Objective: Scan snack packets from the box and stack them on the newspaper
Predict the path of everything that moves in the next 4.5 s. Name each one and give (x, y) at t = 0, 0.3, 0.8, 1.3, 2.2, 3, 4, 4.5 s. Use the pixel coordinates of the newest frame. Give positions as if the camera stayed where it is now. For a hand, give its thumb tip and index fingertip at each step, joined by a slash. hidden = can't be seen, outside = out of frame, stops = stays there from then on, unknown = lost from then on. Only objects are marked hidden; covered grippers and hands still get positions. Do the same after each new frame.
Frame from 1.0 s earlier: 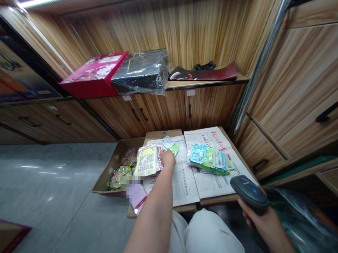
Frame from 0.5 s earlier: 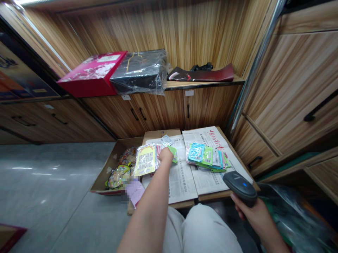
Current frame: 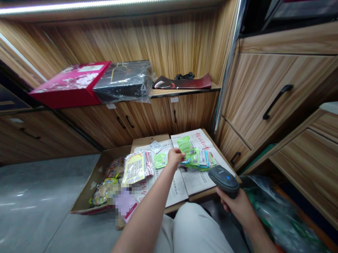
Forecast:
handheld barcode scanner: (224, 181) (228, 180) (233, 179) (236, 179) (238, 179) (231, 181) (224, 185) (227, 183)
small green snack packet: (184, 144) (190, 146) (182, 140) (196, 152) (196, 153) (197, 156) stops
small green snack packet: (161, 161) (161, 161) (161, 161) (161, 161) (161, 161) (164, 159) (178, 146) (177, 146)
left hand: (188, 155)/(184, 154) (192, 156)/(189, 154) (182, 145)/(181, 145) (194, 153)/(191, 152) (190, 156)/(189, 154) (164, 162)/(159, 158) (180, 150)/(176, 148) (177, 146)/(173, 148)
right hand: (216, 187)/(221, 197) (218, 186)/(225, 200) (221, 184)/(227, 195) (225, 183)/(228, 193) (227, 183)/(230, 193) (221, 186)/(224, 195) (215, 192)/(221, 202) (217, 189)/(221, 198)

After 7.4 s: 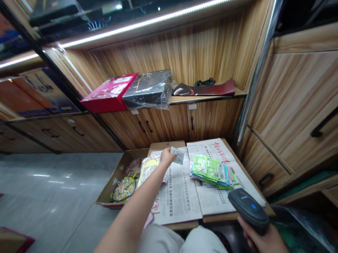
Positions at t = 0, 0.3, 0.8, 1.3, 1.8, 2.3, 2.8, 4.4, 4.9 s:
handheld barcode scanner: (250, 210) (261, 204) (270, 205) (249, 201) (249, 198) (262, 197) (267, 200) (255, 205) (248, 206)
small silver-white snack packet: (177, 155) (193, 173) (202, 166) (201, 166) (201, 167) (192, 162) (202, 164) (207, 169) (207, 169)
left hand: (177, 156)/(175, 154) (192, 174)/(186, 169) (203, 168)/(198, 165) (200, 166)/(197, 163) (201, 166)/(197, 163) (193, 162)/(186, 160) (200, 165)/(194, 164) (159, 173)/(152, 171) (152, 184)/(138, 181)
right hand: (237, 218)/(244, 230) (250, 212)/(248, 215) (271, 211)/(257, 210) (239, 214)/(247, 220) (241, 211)/(249, 219) (250, 206)/(252, 207) (253, 207)/(255, 210) (241, 213)/(246, 215) (235, 216)/(241, 217)

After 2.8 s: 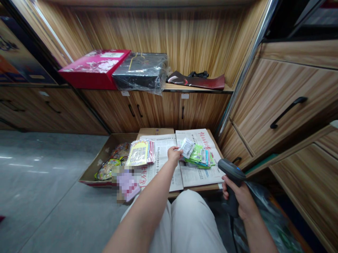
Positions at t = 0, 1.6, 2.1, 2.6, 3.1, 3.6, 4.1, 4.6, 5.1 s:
handheld barcode scanner: (232, 172) (223, 176) (219, 176) (218, 176) (214, 166) (214, 163) (212, 163) (221, 166) (226, 170)
yellow snack packet: (137, 153) (137, 153) (137, 153) (150, 145) (165, 135) (176, 133) (177, 133) (162, 134) (177, 141)
left hand: (185, 149)/(180, 149) (146, 155)/(140, 153) (139, 164)/(125, 161) unknown
right hand: (222, 177)/(223, 180) (212, 181)/(216, 184) (208, 182)/(212, 185) (207, 182)/(211, 185) (206, 173)/(210, 179) (206, 169)/(209, 174) (204, 168)/(208, 175) (211, 171)/(215, 176) (216, 174)/(219, 177)

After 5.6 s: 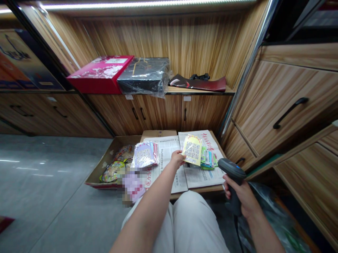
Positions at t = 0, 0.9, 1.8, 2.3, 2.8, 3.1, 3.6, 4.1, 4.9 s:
handheld barcode scanner: (232, 171) (231, 172) (225, 171) (222, 167) (221, 165) (221, 164) (219, 163) (232, 164) (239, 168)
yellow snack packet: (187, 146) (196, 153) stops
purple snack packet: (143, 155) (143, 155) (142, 156) (168, 140) (183, 137) (182, 137) (184, 136) (186, 140) (193, 148)
right hand: (223, 175)/(225, 179) (220, 178)/(223, 181) (214, 178)/(217, 180) (213, 174)/(216, 179) (211, 172)/(216, 177) (211, 171)/(217, 179) (210, 170)/(216, 177) (220, 169)/(224, 175) (229, 172)/(232, 179)

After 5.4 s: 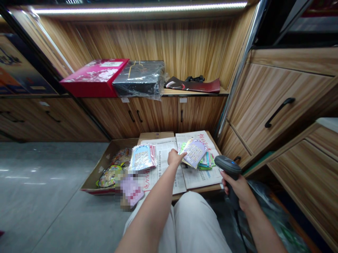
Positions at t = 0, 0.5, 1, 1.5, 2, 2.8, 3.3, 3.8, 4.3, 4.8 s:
handheld barcode scanner: (228, 167) (230, 167) (231, 167) (232, 168) (234, 168) (226, 166) (218, 171) (216, 173) (216, 171) (211, 164)
yellow snack packet: (184, 148) (188, 145) (189, 143) (184, 136) (174, 124) (182, 138) (182, 138) (182, 138) (182, 138) hidden
purple snack packet: (194, 153) (195, 154) (195, 149) (189, 144) (179, 131) (184, 140) (190, 140) stops
light blue snack packet: (141, 157) (141, 157) (141, 157) (141, 157) (141, 157) (141, 157) (141, 157) (141, 157) (145, 153) (176, 138)
left hand: (184, 154)/(178, 153) (185, 155)/(181, 154) (186, 151)/(183, 151) (179, 148)/(177, 146) (168, 135)/(167, 133) (173, 143)/(170, 138) (148, 160)/(144, 156) (145, 165)/(133, 162) (142, 156)/(139, 154) (173, 146)/(170, 145)
right hand: (218, 172)/(222, 177) (220, 172)/(223, 177) (221, 172)/(224, 178) (222, 172)/(226, 179) (224, 171)/(228, 181) (217, 169)/(221, 178) (208, 176)/(212, 182) (207, 178)/(211, 184) (207, 176)/(211, 182) (201, 171)/(208, 179)

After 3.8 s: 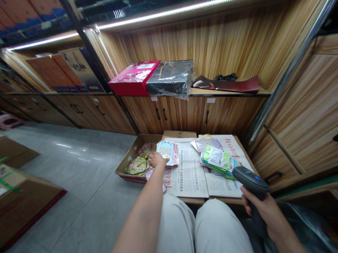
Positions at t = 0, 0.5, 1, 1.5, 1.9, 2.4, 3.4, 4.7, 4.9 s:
handheld barcode scanner: (251, 183) (252, 181) (245, 172) (245, 171) (244, 171) (255, 174) (257, 175) (248, 181) (247, 182)
light blue snack packet: (165, 152) (169, 148) (203, 137) (207, 137) (209, 138) (196, 137) hidden (206, 143) (206, 143)
left hand: (169, 159)/(158, 154) (167, 150)/(164, 148) (199, 145)/(195, 144) (201, 146)/(198, 144) (203, 146)/(199, 145) (193, 140)/(187, 140) unknown
right hand: (239, 187)/(243, 195) (240, 185)/(243, 192) (233, 177)/(241, 188) (233, 177)/(240, 187) (232, 176)/(239, 186) (243, 177)/(246, 185) (245, 177)/(250, 188) (236, 184)/(241, 194) (234, 186)/(241, 200)

